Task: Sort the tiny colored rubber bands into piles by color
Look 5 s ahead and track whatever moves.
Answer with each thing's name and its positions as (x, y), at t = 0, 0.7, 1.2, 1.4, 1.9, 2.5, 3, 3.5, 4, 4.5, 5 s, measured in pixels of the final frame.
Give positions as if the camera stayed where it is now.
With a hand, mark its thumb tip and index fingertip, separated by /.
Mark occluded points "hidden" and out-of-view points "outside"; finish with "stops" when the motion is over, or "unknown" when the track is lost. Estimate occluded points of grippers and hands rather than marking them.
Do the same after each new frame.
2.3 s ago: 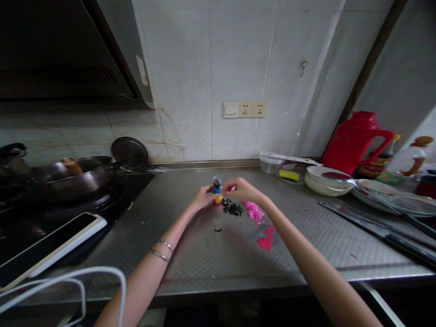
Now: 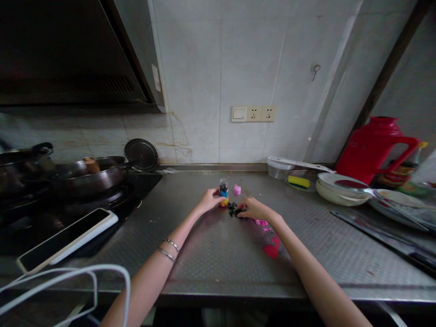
pinch of black rubber bands: hidden hidden (239, 200) (236, 180) (224, 174) (222, 180) hidden hidden hidden hidden hidden
right hand: (239, 215)/(237, 212) (239, 211)/(238, 212) (239, 198)/(237, 199) (238, 184)/(236, 184) (225, 176)/(224, 176) (225, 179)/(223, 178) (235, 186)/(233, 184) (232, 210)/(226, 205) (236, 209)/(232, 208) (236, 207)/(232, 208) (236, 202)/(235, 204)

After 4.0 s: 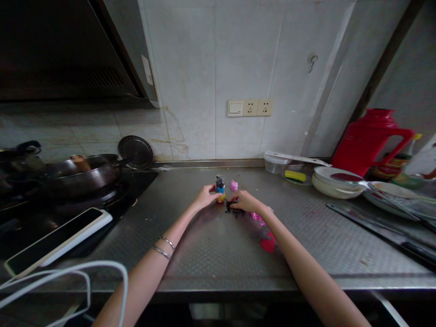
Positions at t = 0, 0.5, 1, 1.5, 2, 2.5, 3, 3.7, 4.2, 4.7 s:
pinch of black rubber bands: hidden hidden (230, 198) (231, 191) (230, 188) (220, 175) (219, 177) hidden hidden hidden
right hand: (232, 205)/(228, 204) (233, 203)/(229, 204) (233, 198)/(231, 200) (233, 192)/(232, 192) (233, 189)/(232, 190) (224, 175)/(222, 176) (223, 172)/(221, 173) (227, 195)/(223, 194) (227, 185)/(224, 187) (225, 170)/(222, 168)

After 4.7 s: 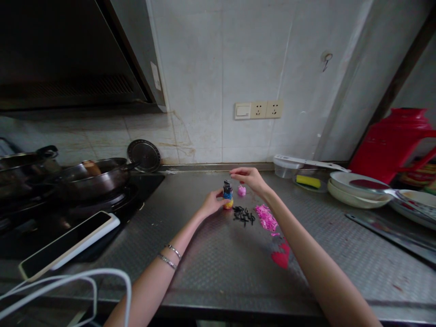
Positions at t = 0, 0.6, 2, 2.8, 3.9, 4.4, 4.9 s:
pinch of black rubber bands: hidden hidden (236, 209) (239, 189) (229, 182) hidden hidden
right hand: (233, 176)/(230, 173) (231, 180)/(228, 179) (240, 209)/(237, 208) (242, 189)/(240, 189) (230, 175)/(228, 182) (218, 178)/(227, 186) (224, 171)/(225, 185)

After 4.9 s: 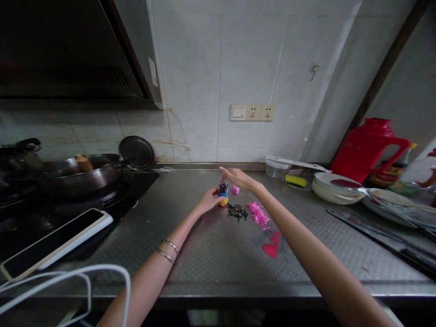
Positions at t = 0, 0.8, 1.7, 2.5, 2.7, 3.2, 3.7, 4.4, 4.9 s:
pinch of black rubber bands: hidden hidden hidden hidden hidden (230, 207) (232, 197) (223, 178) (223, 182)
right hand: (221, 169)/(222, 183) (235, 217)/(229, 207) (235, 207)/(231, 209) (230, 212)/(228, 208) (231, 210)/(228, 209) (231, 209)/(228, 210) (234, 199)/(232, 199) (225, 180)/(224, 178) (223, 178)/(224, 179)

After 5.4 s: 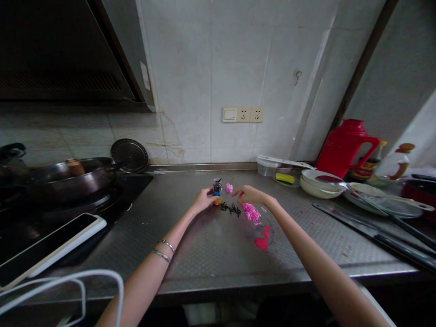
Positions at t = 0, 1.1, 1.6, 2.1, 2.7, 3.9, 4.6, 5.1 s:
pinch of black rubber bands: hidden (232, 207) (232, 206) (233, 192) (215, 177) (216, 180) hidden hidden
right hand: (240, 201)/(232, 197) (237, 209)/(230, 207) (237, 207)/(235, 209) (236, 194)/(233, 194) (220, 179)/(217, 179) (216, 169)/(218, 178) (209, 175)/(216, 188) (222, 172)/(221, 177)

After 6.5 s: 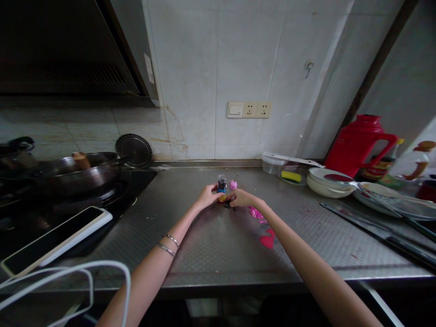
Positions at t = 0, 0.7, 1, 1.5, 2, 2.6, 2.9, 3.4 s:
pinch of black rubber bands: hidden (227, 205) (227, 205) (230, 201) (225, 173) (221, 177) hidden hidden
right hand: (232, 204)/(226, 202) (231, 207)/(229, 209) (234, 206)/(232, 209) (234, 201)/(231, 202) (228, 174)/(226, 175) (221, 173)/(224, 178) (226, 163)/(227, 170) (241, 168)/(243, 176)

